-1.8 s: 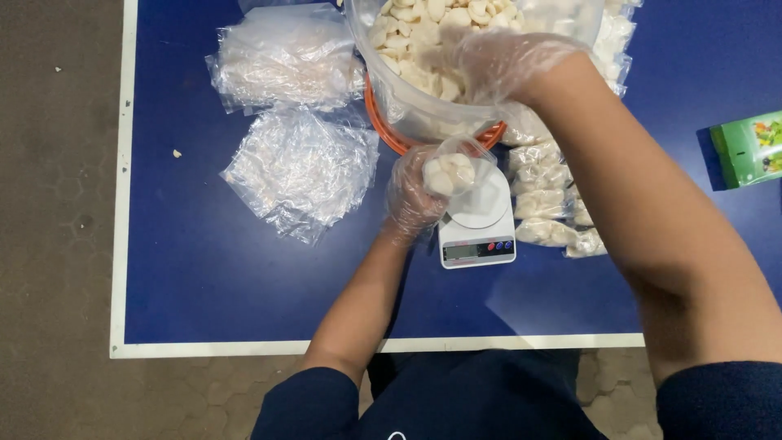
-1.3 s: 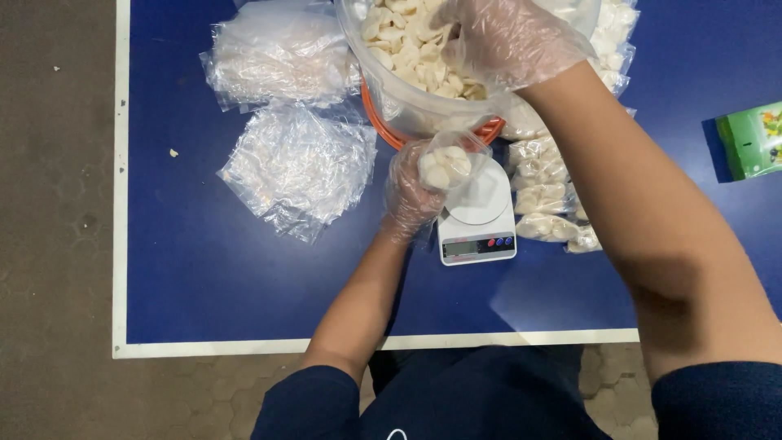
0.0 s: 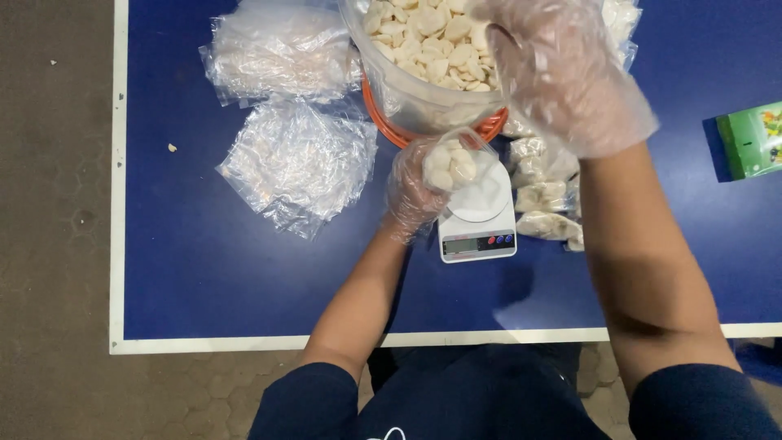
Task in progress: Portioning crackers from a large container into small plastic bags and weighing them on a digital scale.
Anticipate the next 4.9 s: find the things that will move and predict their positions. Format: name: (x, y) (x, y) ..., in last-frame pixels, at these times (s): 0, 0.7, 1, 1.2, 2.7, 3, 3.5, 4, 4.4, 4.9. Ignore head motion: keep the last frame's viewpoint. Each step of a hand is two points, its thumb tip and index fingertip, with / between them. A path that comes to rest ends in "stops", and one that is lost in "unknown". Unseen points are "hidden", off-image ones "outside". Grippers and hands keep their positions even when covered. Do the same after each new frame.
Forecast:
small clear plastic bag of crackers: (452, 165) (450, 160) (450, 159) (449, 160) (454, 168) (454, 171) (530, 167) (561, 280) (545, 305) (527, 344)
left hand: (453, 180)/(434, 144) (450, 172)/(436, 140) (452, 167)/(435, 149) (448, 174)/(433, 146) (462, 180)/(440, 152) (464, 184)/(444, 152) (473, 204)/(467, 136) (500, 260)/(510, 198) (561, 329)/(560, 275) (547, 373)/(569, 328)
right hand: (492, 19)/(475, 17) (470, 63)/(450, 59) unknown

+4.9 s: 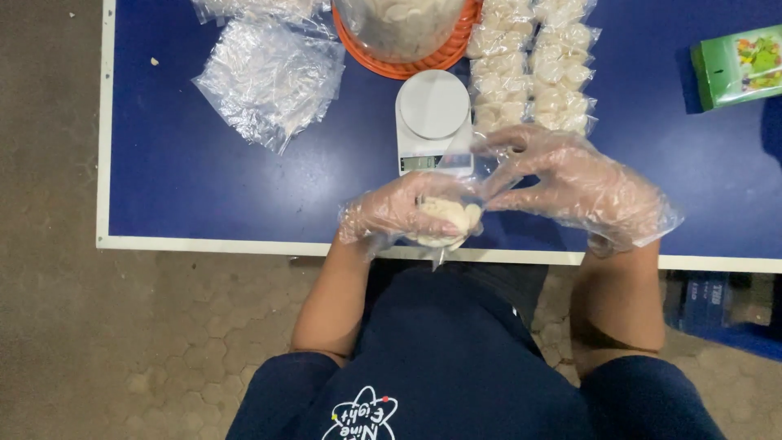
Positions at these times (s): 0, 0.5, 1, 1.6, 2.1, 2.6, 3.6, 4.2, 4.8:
small clear plastic bag of crackers: (448, 218) (446, 189) (455, 202) (437, 121) (442, 104) (442, 104) (442, 104) (436, 93) (404, 92)
left hand: (457, 234)/(486, 200) (464, 189)/(467, 163) (457, 189)/(466, 170) (439, 116)/(415, 112) (367, 106)/(368, 109) (334, 183)/(344, 198) (407, 144)/(391, 127) (459, 118)/(436, 47) (418, 83)/(402, 70)
right hand: (500, 211)/(486, 188) (452, 206)/(469, 126) (460, 179)/(461, 165) (620, 110)/(622, 93) (650, 106)/(648, 126) (649, 98)/(650, 123) (648, 138)/(638, 158) (639, 172)/(629, 192) (447, 73)/(471, 61)

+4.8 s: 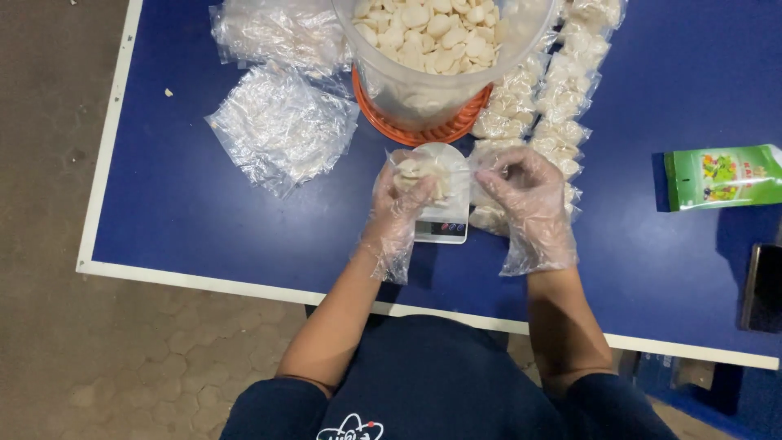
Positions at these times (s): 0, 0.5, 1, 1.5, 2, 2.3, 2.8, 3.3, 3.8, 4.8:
small clear plastic bag of crackers: (425, 180) (429, 182) (447, 206) (445, 198) (443, 201) (437, 199) (425, 198) (410, 195) (399, 193) (370, 193)
small handful of white crackers: hidden hidden hidden hidden (484, 198) (487, 198) (477, 197) (471, 192) (467, 192) (480, 192)
left hand: (439, 174)/(423, 153) (410, 150)/(421, 150) (448, 183)/(451, 165) (454, 183)/(441, 167) (456, 192)/(444, 174) (466, 201)/(456, 179) (450, 197)/(440, 174) (432, 191)/(421, 171) (427, 189)/(413, 171) (393, 181)/(380, 163)
right hand: (469, 174)/(491, 167) (573, 166)/(554, 138) (435, 230)/(454, 183) (436, 214)/(453, 171) (456, 211)/(467, 185) (453, 213)/(461, 186) (455, 210)/(461, 184) (442, 211)/(450, 184) (440, 207)/(449, 186) (448, 203)/(462, 191)

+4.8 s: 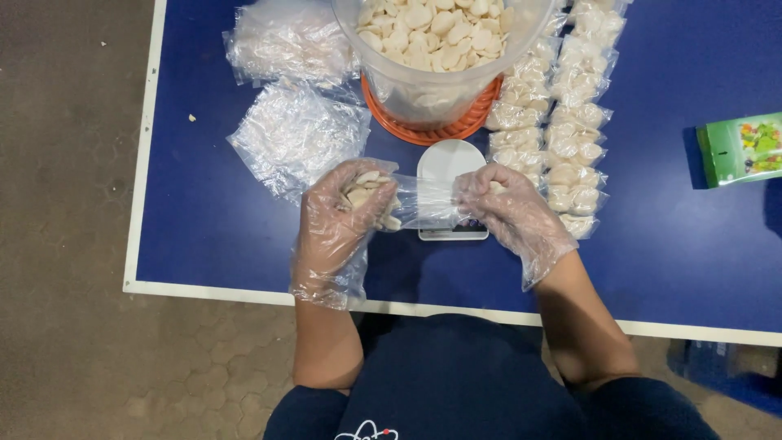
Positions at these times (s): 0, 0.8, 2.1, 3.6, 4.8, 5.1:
small clear plastic bag of crackers: (384, 199) (411, 181) (469, 211) (458, 173) (443, 183) (420, 183)
left hand: (405, 186)/(390, 169) (388, 175)/(386, 160) (468, 210)/(462, 191) (374, 166)/(365, 151) (460, 193)/(441, 152) (411, 177)/(408, 152)
right hand: (464, 203)/(476, 189) (561, 143)/(603, 63) (486, 216)/(525, 148) (647, 191)/(638, 214) (651, 231)/(658, 242) (664, 233)/(654, 244)

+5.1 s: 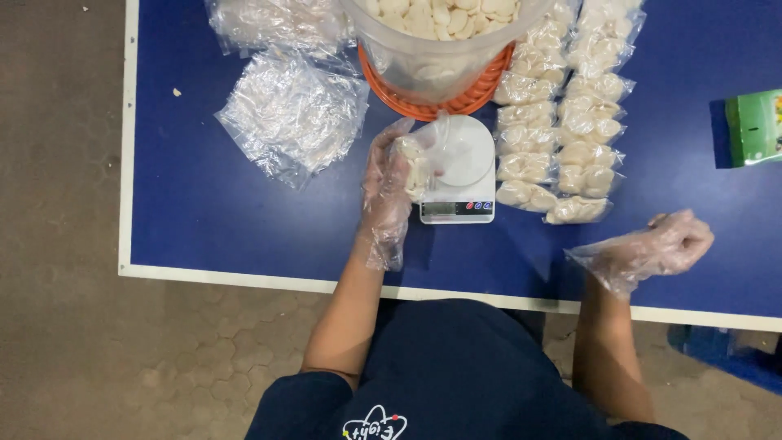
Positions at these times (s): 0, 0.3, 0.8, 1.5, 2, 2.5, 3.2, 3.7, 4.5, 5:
small clear plastic bag of crackers: (418, 165) (438, 183) (433, 173) (454, 172) (458, 171) (454, 177) (443, 188) (438, 193) (413, 190) (383, 186)
pinch of white crackers: hidden hidden hidden hidden (502, 174) (511, 173) (502, 187) (491, 191) (484, 186) (500, 166)
left hand: (408, 159)/(405, 130) (426, 178)/(423, 116) (437, 171)/(419, 136) (475, 187)/(442, 158) (471, 190)/(440, 153) (462, 196)/(440, 163) (462, 184)/(453, 168) (458, 194)/(452, 181) (435, 197)/(427, 175) (405, 183)/(392, 164)
right hand: (680, 218)/(668, 230) (564, 203)/(558, 175) (554, 156)/(573, 161) (463, 183)/(490, 142) (464, 180)/(483, 163) (477, 177)/(494, 163) (459, 199)/(471, 167) (464, 196)/(467, 180) (470, 207)/(471, 181) (479, 171)/(472, 158)

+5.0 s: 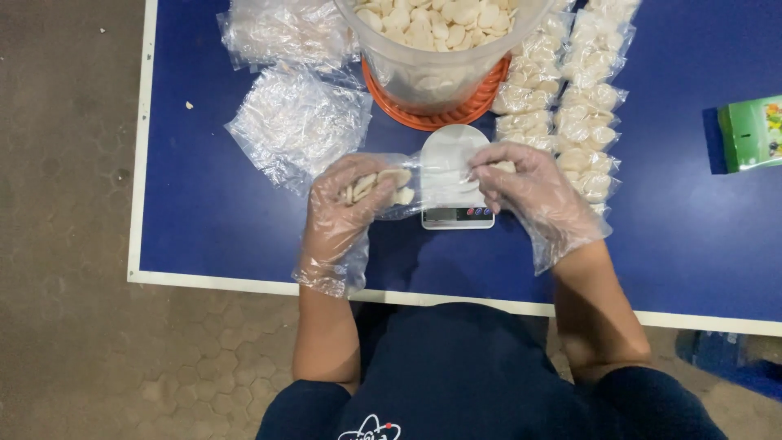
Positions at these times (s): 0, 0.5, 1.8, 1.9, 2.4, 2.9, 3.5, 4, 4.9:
small clear plastic bag of crackers: (389, 187) (366, 183) (469, 173) (468, 172) (471, 197) (459, 169) stops
left hand: (409, 183)/(397, 166) (362, 189)/(347, 160) (458, 165)/(468, 159) (460, 161)/(469, 154) (486, 222)/(493, 180) (469, 164)/(452, 160) (385, 154)/(394, 163) (381, 169)/(396, 181) (401, 163)/(401, 181)
right hand: (481, 172)/(474, 160) (460, 138)/(464, 71) (480, 179)/(488, 147) (475, 181)/(481, 149) (493, 181)/(482, 157) (535, 176)/(536, 156) (688, 187)/(688, 207) (660, 195)/(669, 218) (648, 186)/(650, 215)

